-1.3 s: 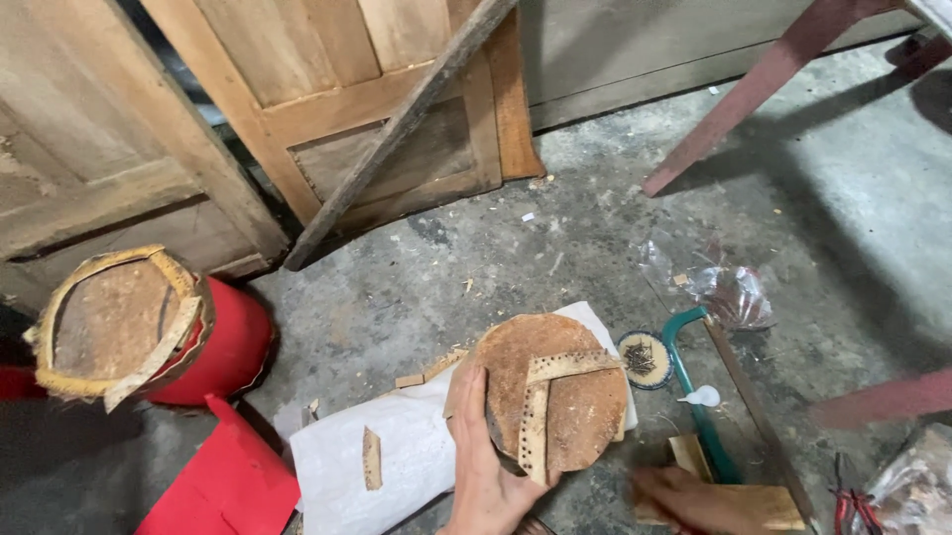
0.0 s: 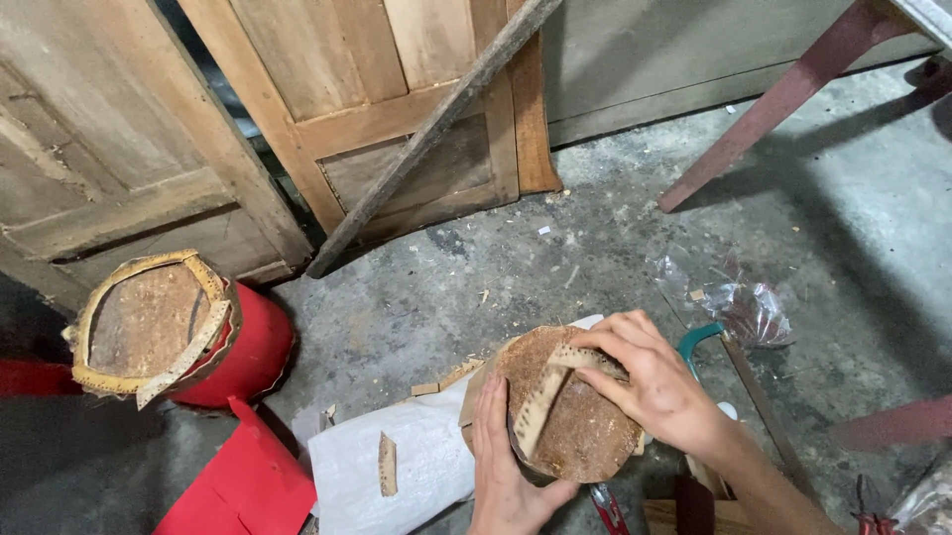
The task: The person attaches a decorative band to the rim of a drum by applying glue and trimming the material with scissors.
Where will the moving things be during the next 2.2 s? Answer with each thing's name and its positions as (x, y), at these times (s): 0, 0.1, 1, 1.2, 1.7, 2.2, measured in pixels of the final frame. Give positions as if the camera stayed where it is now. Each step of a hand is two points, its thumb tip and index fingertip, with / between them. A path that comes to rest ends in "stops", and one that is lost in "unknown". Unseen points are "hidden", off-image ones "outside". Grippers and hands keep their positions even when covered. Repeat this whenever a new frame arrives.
bent beige decorative band with dark dots: (556, 372) (553, 356) (549, 338) stops
right hand: (580, 373)/(573, 341) (583, 362)/(578, 329) (581, 346)/(572, 308) stops

